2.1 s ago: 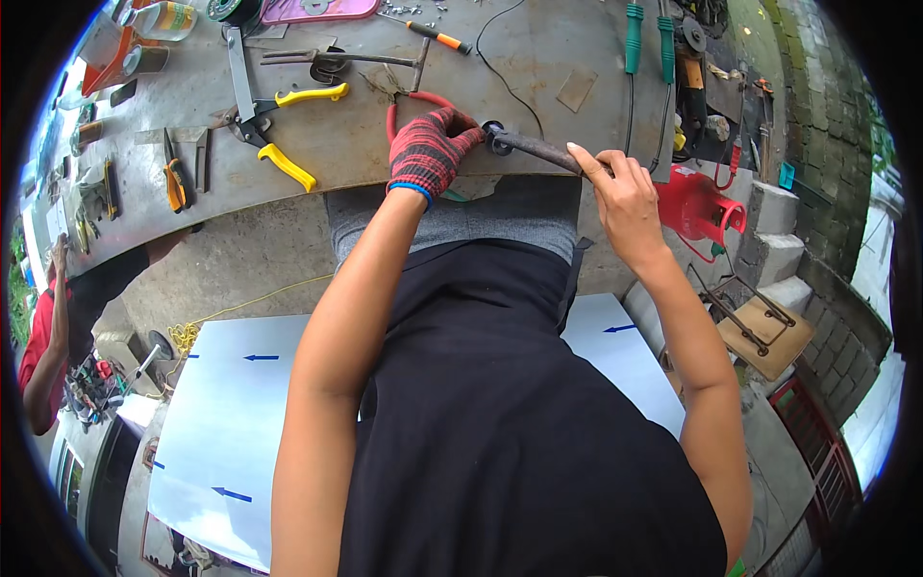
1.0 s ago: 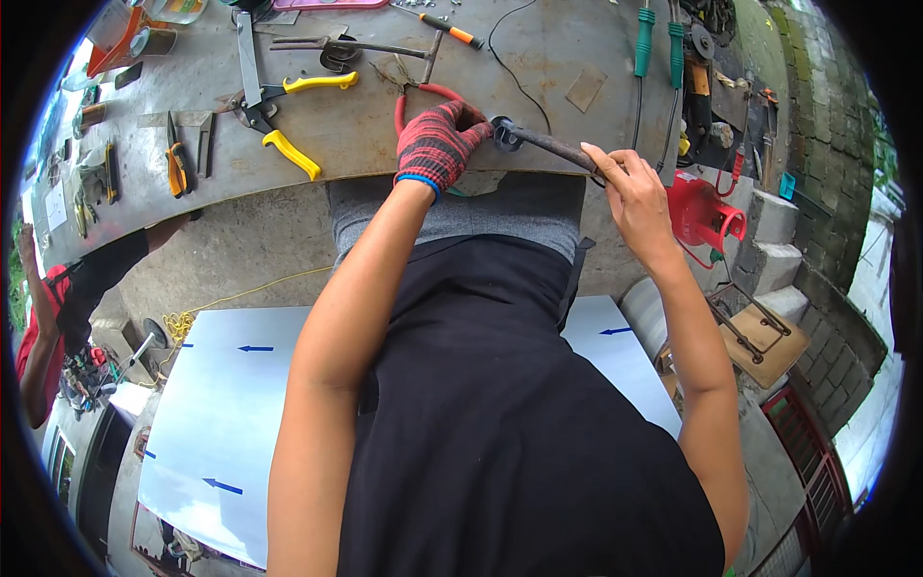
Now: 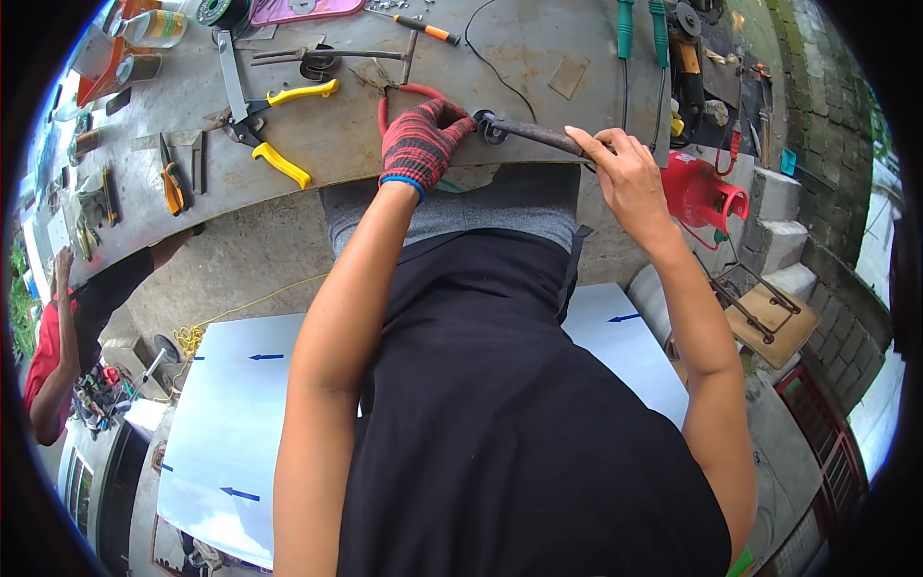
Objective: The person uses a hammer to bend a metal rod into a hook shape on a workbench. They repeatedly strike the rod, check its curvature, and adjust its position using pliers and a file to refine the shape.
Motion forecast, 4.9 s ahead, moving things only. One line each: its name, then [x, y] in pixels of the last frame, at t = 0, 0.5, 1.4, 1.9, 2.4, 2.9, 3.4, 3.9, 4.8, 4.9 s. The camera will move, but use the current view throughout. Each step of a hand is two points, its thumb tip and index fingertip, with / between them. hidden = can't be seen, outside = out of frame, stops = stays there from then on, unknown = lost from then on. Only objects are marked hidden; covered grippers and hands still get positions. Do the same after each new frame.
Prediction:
dark-handled soldering torch iron: [542, 136] [543, 136] [653, 112] [709, 112] [756, 91] [745, 79] [739, 70] [736, 71] [740, 83] [740, 83]
S-shaped sheet metal piece: [489, 127] [490, 127] [481, 124] [458, 129] [447, 140] [434, 155] [428, 163] [428, 163] [439, 153] [452, 143]
left hand: [472, 120]/[461, 118] [474, 121]/[464, 119] [461, 122]/[448, 116] [438, 127]/[426, 126] [426, 142]/[418, 139] [415, 156]/[409, 155] [412, 162]/[403, 159] [412, 162]/[403, 160] [421, 157]/[409, 153] [433, 144]/[422, 139]
right hand: [603, 160]/[572, 129] [602, 155]/[570, 124] [654, 161]/[669, 127] [696, 147]/[704, 138] [745, 109]/[755, 109] [737, 95]/[746, 95] [733, 87]/[741, 87] [730, 88]/[738, 88] [762, 153]/[753, 142] [793, 370]/[782, 356]

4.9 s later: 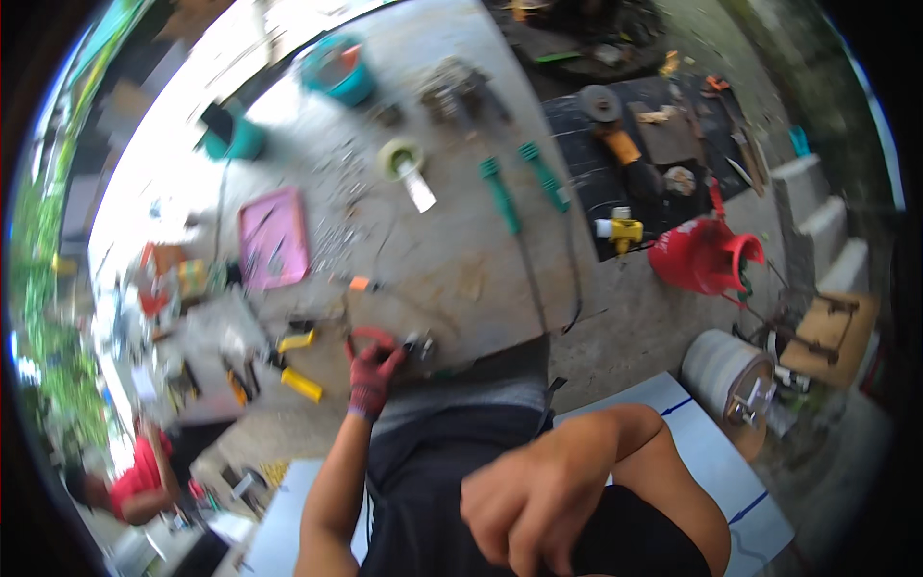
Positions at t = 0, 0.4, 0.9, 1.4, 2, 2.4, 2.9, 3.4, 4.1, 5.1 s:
S-shaped sheet metal piece: [420, 346] [433, 323] [436, 320] [436, 321] [426, 312] [436, 321] [436, 327] [421, 343] [431, 388] [405, 429]
left hand: [403, 354]/[397, 347] [413, 326]/[408, 321] [418, 323]/[415, 316] [418, 324]/[416, 316] [407, 319]/[403, 312] [418, 324]/[412, 317] [417, 327]/[408, 318] [398, 360]/[395, 331] [425, 403]/[415, 374] [397, 425]/[391, 391]
right hand: outside/[542, 566] outside outside outside outside [435, 399]/[435, 378] [435, 344]/[437, 309] [423, 359]/[430, 321] [424, 405]/[442, 377] [412, 428]/[410, 424]

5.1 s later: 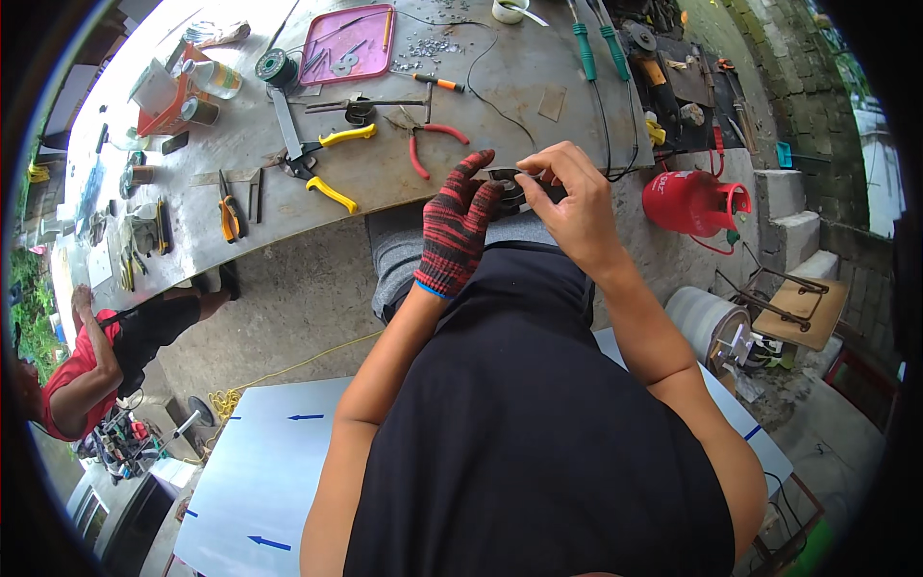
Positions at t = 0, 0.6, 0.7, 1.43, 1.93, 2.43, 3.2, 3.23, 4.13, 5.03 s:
S-shaped sheet metal piece: [506, 190] [498, 192] [490, 193] [407, 199] [408, 200] [406, 205] [485, 158] stops
T-handled forked bending rod: [381, 102] [381, 102] [381, 102] [380, 100] [370, 102] [365, 99] [589, 129] [586, 127] [513, 122] [497, 126]
left hand: [497, 185]/[490, 154] [510, 211]/[482, 157] [498, 208]/[475, 160] [405, 209]/[381, 179] [404, 211]/[382, 178] [406, 217]/[375, 183] [488, 167]/[471, 141] [487, 167]/[469, 142] [490, 167]/[472, 149] [490, 166]/[476, 149]
right hand: [525, 178]/[530, 167] [518, 176]/[530, 177] [510, 178]/[521, 177] [442, 104]/[433, 85] [432, 110]/[416, 99] [415, 109]/[400, 102] [627, 113]/[611, 87] [620, 110]/[604, 84] [534, 109]/[529, 80] [521, 111]/[517, 81]

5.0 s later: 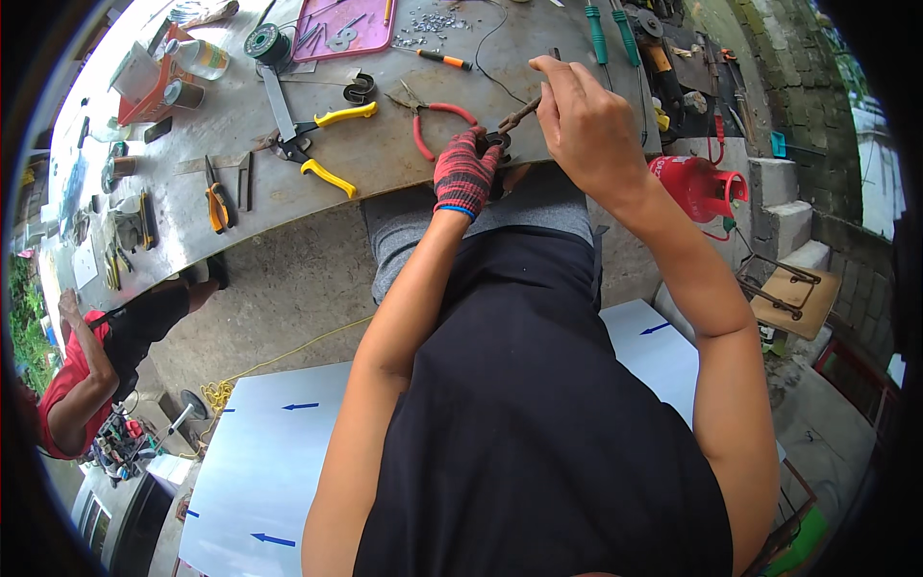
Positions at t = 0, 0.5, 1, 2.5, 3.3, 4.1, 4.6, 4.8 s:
T-handled forked bending rod: [526, 110] [522, 113] [518, 113] [524, 117] [516, 121] [516, 125] [532, 130] [532, 129]
right hand: [544, 94]/[542, 62] [539, 95]/[531, 68] [548, 114]/[538, 87] [555, 111]/[549, 110] [543, 125]/[543, 116] [546, 121]/[539, 117] [555, 128]/[554, 128] [557, 132]/[555, 130]

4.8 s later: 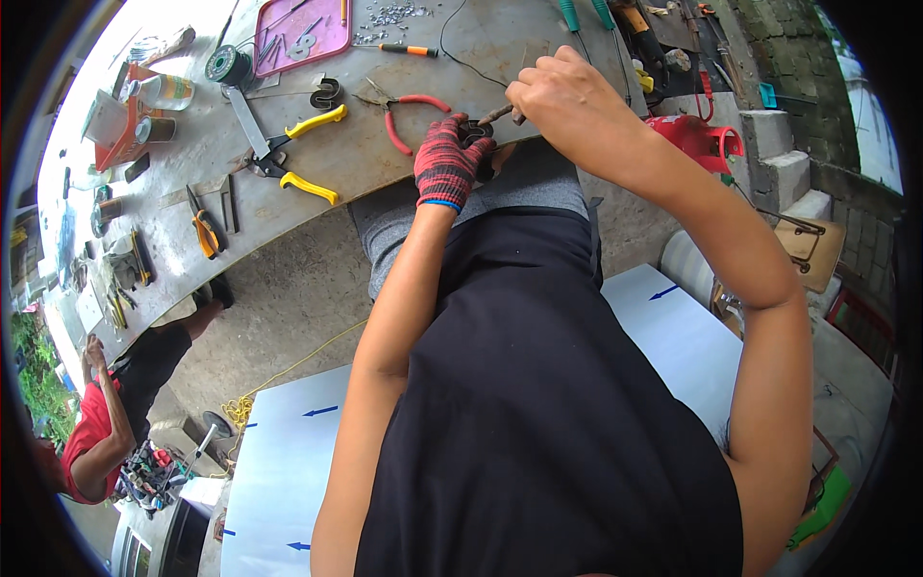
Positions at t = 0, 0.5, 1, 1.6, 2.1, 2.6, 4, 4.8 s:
S-shaped sheet metal piece: [476, 133] [478, 133] [478, 132] [479, 140] [469, 135] [458, 154] [318, 184] [451, 185]
T-handled forked bending rod: [506, 110] [504, 110] [503, 109] [589, 61] [579, 83] [541, 84] [280, 121] [298, 121]
left hand: [489, 143]/[461, 116] [490, 144]/[464, 119] [490, 142]/[465, 119] [494, 163]/[459, 119] [467, 153]/[459, 126] [461, 171]/[446, 154] [365, 187]/[295, 165] [437, 208]/[452, 190]
right hand: [533, 108]/[531, 107] [539, 106]/[534, 100] [537, 111]/[536, 98] [648, 87]/[636, 66] [625, 131]/[620, 104] [599, 131]/[590, 100] [345, 132]/[314, 129] [464, 211]/[431, 168]

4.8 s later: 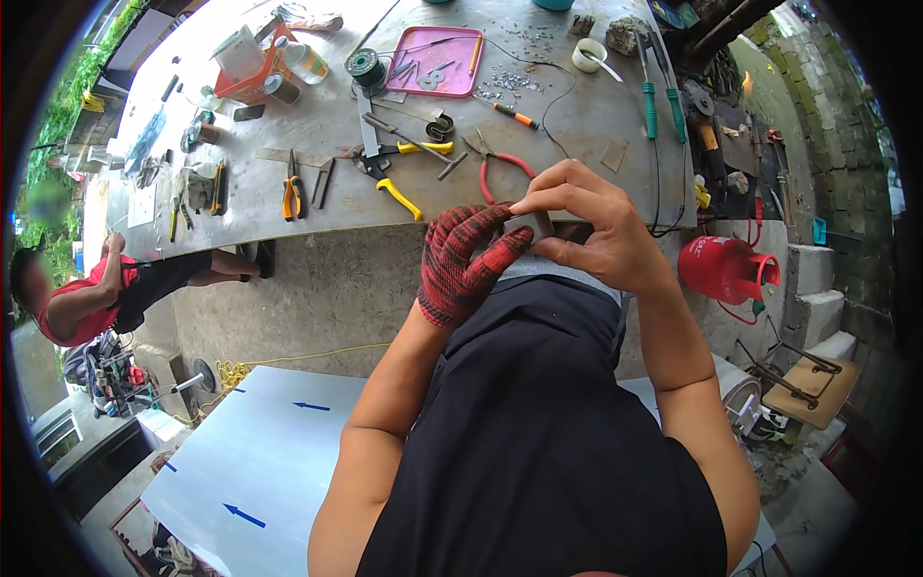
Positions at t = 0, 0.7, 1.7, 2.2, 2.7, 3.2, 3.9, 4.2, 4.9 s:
S-shaped sheet metal piece: [528, 228] [538, 225] [582, 216] [549, 219] [546, 217] [552, 220] [556, 221] [544, 208] [546, 213]
left hand: [509, 246]/[527, 232] [523, 255]/[551, 248] [553, 256]/[587, 216] [539, 249]/[549, 182] [544, 247]/[542, 181] [550, 247]/[545, 188] [550, 240]/[553, 190] [538, 225]/[539, 184] [538, 228]/[535, 189]
right hand: [533, 248]/[520, 208] [556, 260]/[545, 223] [596, 233]/[572, 199] [561, 218]/[556, 185] [558, 230]/[565, 194] [566, 229]/[572, 198] [565, 198]/[559, 200] [550, 189]/[551, 196] [553, 192]/[552, 190]

